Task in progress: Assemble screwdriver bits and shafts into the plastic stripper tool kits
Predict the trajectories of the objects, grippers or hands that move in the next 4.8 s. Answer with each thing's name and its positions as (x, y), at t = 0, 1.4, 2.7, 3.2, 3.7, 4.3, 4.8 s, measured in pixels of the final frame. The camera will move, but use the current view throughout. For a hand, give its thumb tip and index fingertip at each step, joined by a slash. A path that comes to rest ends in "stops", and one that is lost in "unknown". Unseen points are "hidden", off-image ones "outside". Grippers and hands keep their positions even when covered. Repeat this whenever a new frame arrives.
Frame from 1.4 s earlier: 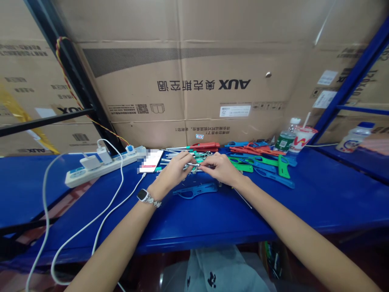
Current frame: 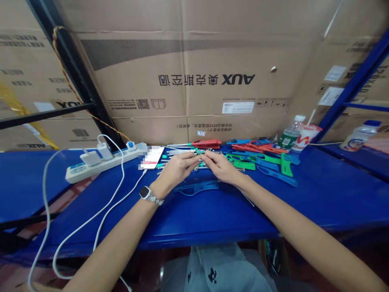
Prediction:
blue plastic housing base half: (198, 187) (198, 187) (198, 187) (188, 191) (192, 191) (194, 190) (197, 188)
metal shaft with wired mechanism: (200, 160) (202, 165) (189, 180) (188, 185) (191, 185) (193, 184) (195, 182)
left hand: (201, 162)/(207, 160) (198, 163)/(200, 162) (178, 180)/(181, 180) (177, 186)/(182, 186) (191, 194)/(190, 197) (193, 193)/(193, 192) (195, 195)/(199, 195)
right hand: (200, 158)/(209, 165) (209, 181)/(209, 172) (204, 187)/(199, 184) (202, 191)/(198, 190) (201, 193)/(196, 191) (202, 192)/(195, 190) (202, 198)/(196, 191)

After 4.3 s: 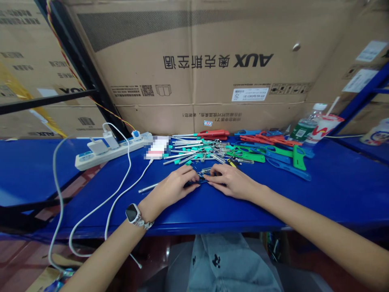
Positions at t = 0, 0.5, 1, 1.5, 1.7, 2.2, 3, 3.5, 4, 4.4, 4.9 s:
left hand: (200, 183)/(200, 182) (202, 185)/(205, 185) (203, 184)/(204, 187) (202, 185)/(205, 186) (203, 177)/(204, 171) (206, 179)/(204, 174) (207, 185)/(207, 178) (207, 185)/(207, 178) (206, 184)/(208, 178) (206, 183)/(205, 181) (205, 184)/(206, 182)
right hand: (210, 183)/(202, 180) (209, 189)/(203, 181) (208, 170)/(208, 170) (215, 172)/(212, 174) (214, 172)/(211, 176) (215, 172)/(213, 176) (213, 180)/(208, 175) (216, 178)/(212, 179) (213, 188)/(207, 179) (216, 188)/(206, 175) (217, 187)/(207, 175)

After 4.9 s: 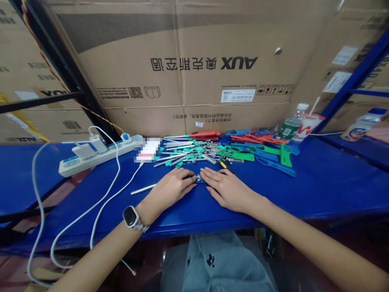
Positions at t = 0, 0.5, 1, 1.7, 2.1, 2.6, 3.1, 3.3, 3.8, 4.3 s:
blue plastic housing base half: (200, 181) (197, 181) (198, 181) (201, 179) (204, 178) (198, 178) (193, 179) (193, 178) (194, 179) (196, 179)
metal shaft with wired mechanism: (198, 177) (197, 177) (198, 177) (200, 174) (202, 174) (195, 174) (190, 176) (191, 175) (192, 175) (196, 174)
left hand: (196, 185)/(197, 182) (194, 184)/(195, 178) (194, 183)/(194, 180) (196, 181)/(201, 173) (197, 180)/(201, 172) (186, 180)/(192, 173) (185, 179)/(191, 176) (185, 176)/(191, 177) (186, 178)/(187, 181) (194, 174)/(195, 178)
right hand: (208, 187)/(198, 176) (206, 187)/(198, 176) (202, 191)/(198, 176) (206, 186)/(196, 169) (209, 188)/(204, 172) (215, 182)/(213, 172) (196, 175)/(193, 176) (197, 175)/(193, 178) (199, 173)/(198, 175) (200, 173)/(198, 177)

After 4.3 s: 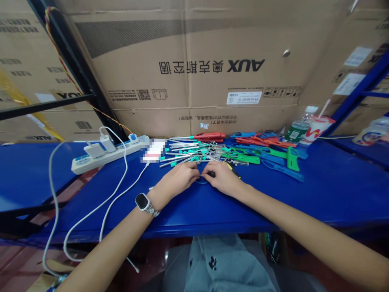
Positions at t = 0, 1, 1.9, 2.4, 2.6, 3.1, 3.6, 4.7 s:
blue plastic housing base half: (201, 180) (199, 178) (227, 170) stops
metal shaft with wired mechanism: (200, 175) (199, 174) (162, 174) stops
blue plastic housing cover half: (274, 159) (274, 159) (274, 159) (273, 160) (272, 161) (271, 163) (269, 156) (209, 166)
left hand: (199, 176)/(199, 179) (191, 184)/(200, 178) (224, 153)/(227, 151) (232, 149)/(235, 149) (247, 154)/(248, 153) (265, 166)/(269, 161) (252, 152)/(258, 149) (203, 173)/(202, 160)
right hand: (205, 174)/(202, 178) (201, 183)/(205, 180) (242, 156)/(236, 153) (253, 155)/(245, 152) (272, 160)/(265, 155) (276, 170)/(271, 162) (281, 161)/(274, 153) (213, 169)/(208, 162)

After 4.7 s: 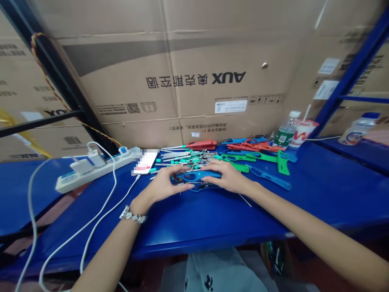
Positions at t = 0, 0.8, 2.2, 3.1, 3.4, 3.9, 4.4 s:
blue plastic housing cover half: (199, 176) (201, 184) (200, 184) (196, 182) (208, 171) hidden hidden
left hand: (193, 184)/(192, 170) (196, 197)/(195, 178) (200, 192)/(197, 182) (200, 194)/(197, 178) (198, 188)/(196, 166) (181, 169)/(183, 170) (177, 173)/(178, 175)
right hand: (203, 179)/(199, 172) (207, 188)/(208, 181) (204, 188)/(204, 182) (204, 187)/(202, 181) (214, 173)/(211, 172) (225, 169)/(223, 169) (188, 171)/(189, 169)

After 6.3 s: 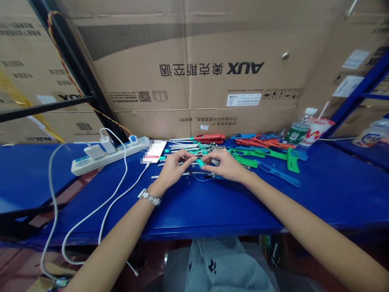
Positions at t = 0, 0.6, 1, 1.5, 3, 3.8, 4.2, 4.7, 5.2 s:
blue plastic housing base half: (204, 178) (203, 178) (203, 180) (204, 179) (202, 178) (212, 174) (218, 172) (218, 172) (201, 179)
blue plastic housing cover half: hidden hidden hidden hidden (250, 174) (248, 169) (246, 162) (212, 165) (202, 174)
small green plastic trigger: (199, 162) (200, 174) (202, 176) (203, 175) (200, 174) hidden hidden (204, 174) hidden
left hand: (195, 158)/(195, 161) (196, 171)/(198, 173) (197, 173)/(200, 175) (200, 174)/(199, 174) (199, 178)/(200, 181) (229, 164)/(233, 162) (235, 164)/(241, 157) (208, 164)/(207, 162) (198, 182)/(198, 172)
right hand: (201, 167)/(201, 165) (210, 171)/(208, 163) (209, 173)/(206, 165) (210, 172)/(207, 166) (204, 174)/(205, 177) (241, 170)/(245, 161) (244, 168)/(243, 156) (213, 172)/(207, 160) (208, 180)/(205, 172)

